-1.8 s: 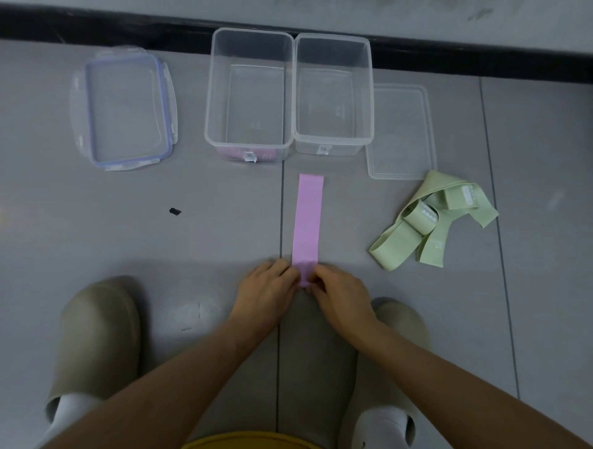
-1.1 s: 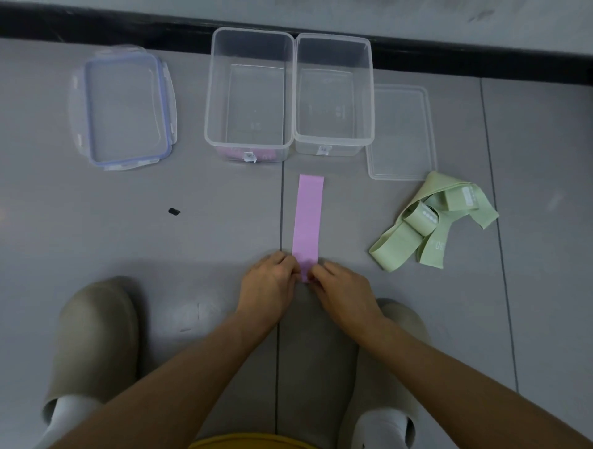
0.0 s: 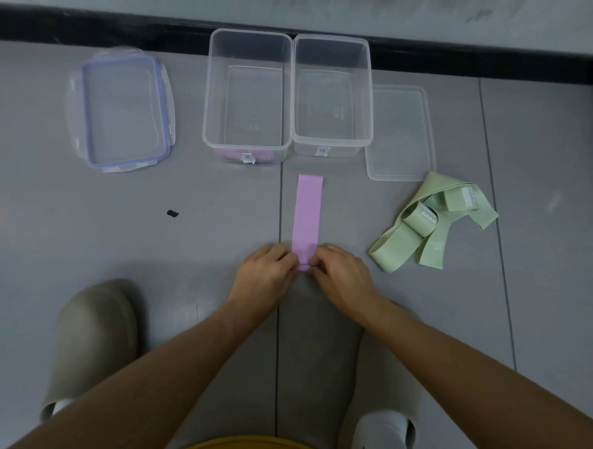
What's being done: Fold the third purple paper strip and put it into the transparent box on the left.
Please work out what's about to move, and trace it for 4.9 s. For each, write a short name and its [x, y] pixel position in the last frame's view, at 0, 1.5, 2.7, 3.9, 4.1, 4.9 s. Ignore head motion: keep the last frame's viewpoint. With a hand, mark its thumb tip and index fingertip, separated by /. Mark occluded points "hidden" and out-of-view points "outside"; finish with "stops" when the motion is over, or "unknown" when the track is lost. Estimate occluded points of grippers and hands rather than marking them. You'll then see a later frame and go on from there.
purple paper strip: [308, 223] [308, 214] [310, 210] [305, 205] [305, 204] [304, 213]
left hand: [303, 262]/[290, 266] [298, 245]/[295, 249] [299, 238]/[294, 240] [295, 232]/[292, 229] [296, 227]/[293, 224] [301, 235]/[294, 233]
right hand: [307, 266]/[313, 267] [310, 251]/[315, 252] [311, 241]/[316, 241] [313, 233]/[315, 227] [313, 228]/[314, 223] [309, 235]/[310, 233]

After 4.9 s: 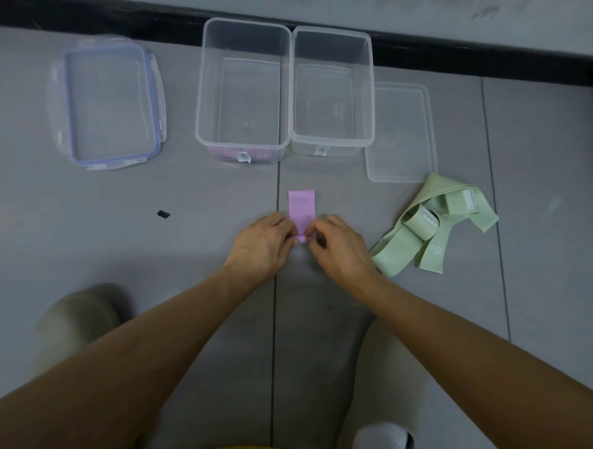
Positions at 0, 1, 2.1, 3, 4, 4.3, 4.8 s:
purple paper strip: [302, 216] [305, 221] [307, 216] [309, 209] [284, 179] [251, 79] [220, 103]
left hand: [299, 238]/[292, 236] [298, 237]/[293, 234] [299, 226]/[293, 222] [296, 206]/[296, 205] [278, 177]/[275, 173] [242, 74]/[240, 71] [204, 110]/[200, 85]
right hand: [307, 238]/[308, 236] [308, 241]/[312, 233] [317, 229]/[317, 223] [319, 211]/[314, 204] [285, 182]/[295, 181] [242, 85]/[255, 75] [216, 100]/[226, 101]

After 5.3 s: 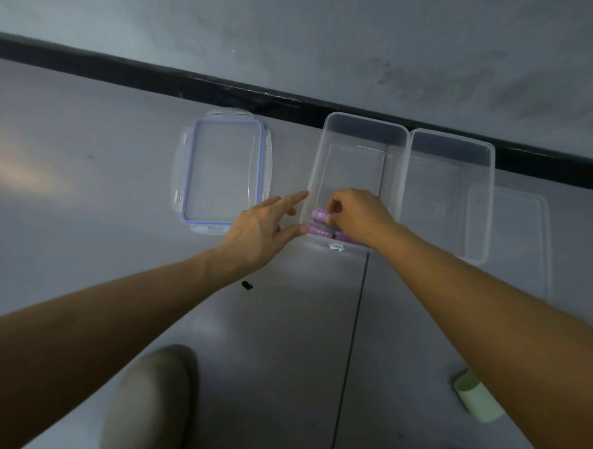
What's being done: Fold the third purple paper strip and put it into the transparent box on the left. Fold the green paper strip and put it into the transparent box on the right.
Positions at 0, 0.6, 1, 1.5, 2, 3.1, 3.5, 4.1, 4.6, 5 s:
green paper strip: [542, 382] [542, 382] [542, 382] [542, 382] [542, 382] [553, 375] outside [524, 419] [397, 345] [369, 348]
left hand: [308, 224]/[304, 187] [308, 223]/[304, 185] [282, 220]/[281, 193] [273, 223]/[274, 206] [486, 267]/[483, 230] [539, 372]/[545, 340] [527, 351]/[542, 335] [476, 363]/[473, 330] [351, 364]/[344, 376] [338, 403]/[348, 380]
right hand: [329, 216]/[329, 213] [334, 208]/[329, 216] [329, 222]/[324, 215] [349, 201]/[334, 199] [566, 266]/[550, 238] [566, 383]/[564, 366] outside [521, 397]/[507, 387] [455, 331]/[428, 328] [405, 303]/[401, 300]

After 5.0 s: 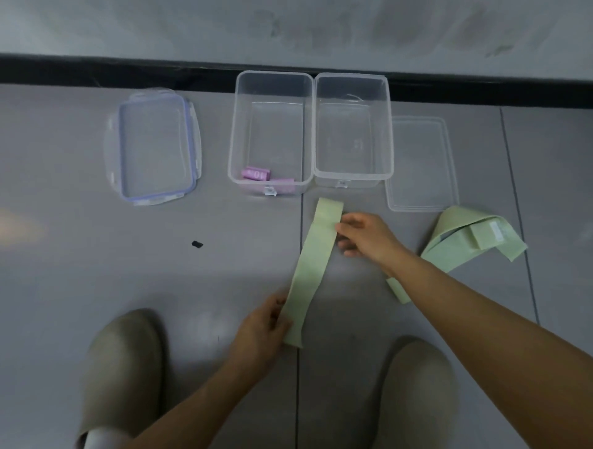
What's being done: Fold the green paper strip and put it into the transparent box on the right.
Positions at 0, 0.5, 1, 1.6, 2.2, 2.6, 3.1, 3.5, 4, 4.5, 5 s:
green paper strip: [310, 268] [304, 281] [304, 277] [325, 257] [326, 262] [326, 256] [326, 255] [326, 253] stops
left hand: [291, 319]/[297, 299] [300, 346]/[305, 314] [301, 340]/[307, 316] [327, 323]/[319, 290] [315, 332]/[315, 331] [319, 333]/[314, 328] [320, 325]/[313, 324] [318, 319]/[314, 319] [320, 321]/[315, 319] [317, 310]/[314, 310] [314, 309]/[312, 308]
right hand: [336, 225]/[334, 225] [320, 230]/[316, 212] [315, 230]/[314, 218] [338, 234]/[333, 216] [326, 334]/[327, 330] [328, 322]/[333, 323] [325, 325]/[331, 324] [328, 319]/[330, 319] [325, 320]/[331, 318] [327, 316]/[331, 314] [328, 304]/[330, 304]

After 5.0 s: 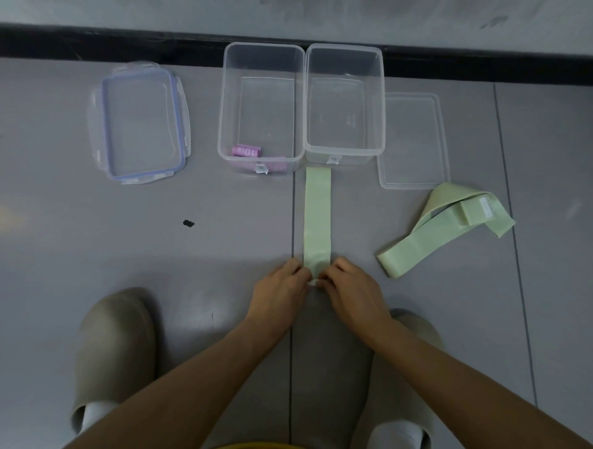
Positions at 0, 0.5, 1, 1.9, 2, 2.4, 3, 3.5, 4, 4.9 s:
green paper strip: [318, 227] [317, 224] [318, 220] [318, 213] [319, 212] [319, 210] [319, 206] [317, 214] [317, 210] [321, 219]
left hand: [306, 285]/[304, 284] [305, 273]/[303, 275] [311, 269]/[308, 267] [311, 249]/[309, 248] [310, 248]/[308, 250] [310, 252]/[309, 245] [310, 235]/[309, 231] [310, 243]/[311, 236] stops
right hand: [319, 280]/[322, 281] [321, 282]/[325, 279] [321, 270]/[323, 267] [324, 264]/[327, 255] [325, 257]/[327, 250] [327, 249]/[326, 244] [328, 244]/[328, 236] [328, 243]/[327, 235] [325, 239]/[325, 231] [324, 244]/[326, 237]

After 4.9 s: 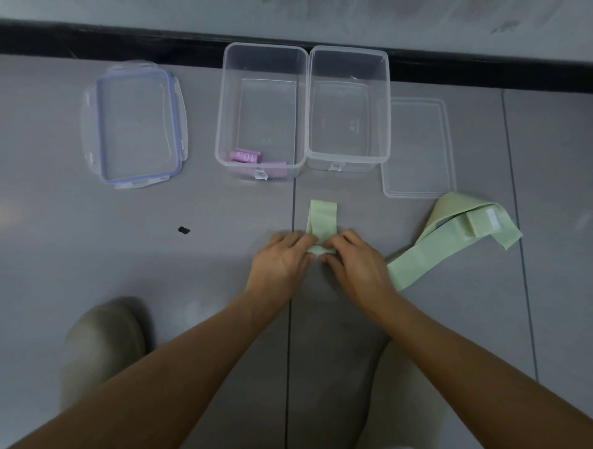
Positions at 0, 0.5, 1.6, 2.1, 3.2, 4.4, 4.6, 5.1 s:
green paper strip: [322, 228] [325, 220] [328, 213] [328, 207] [335, 135] [316, 148] [323, 153] [327, 152]
left hand: [310, 256]/[311, 244] [312, 240]/[318, 231] [322, 217]/[318, 209] [315, 206]/[317, 198] [346, 145]/[336, 130] [320, 152]/[314, 135] [327, 162]/[319, 130] [338, 166]/[324, 127]
right hand: [325, 255]/[327, 247] [325, 245]/[329, 237] [331, 224]/[333, 215] [338, 207]/[334, 194] [339, 147]/[341, 127] [325, 152]/[318, 151] [338, 152]/[320, 145] [350, 147]/[328, 134]

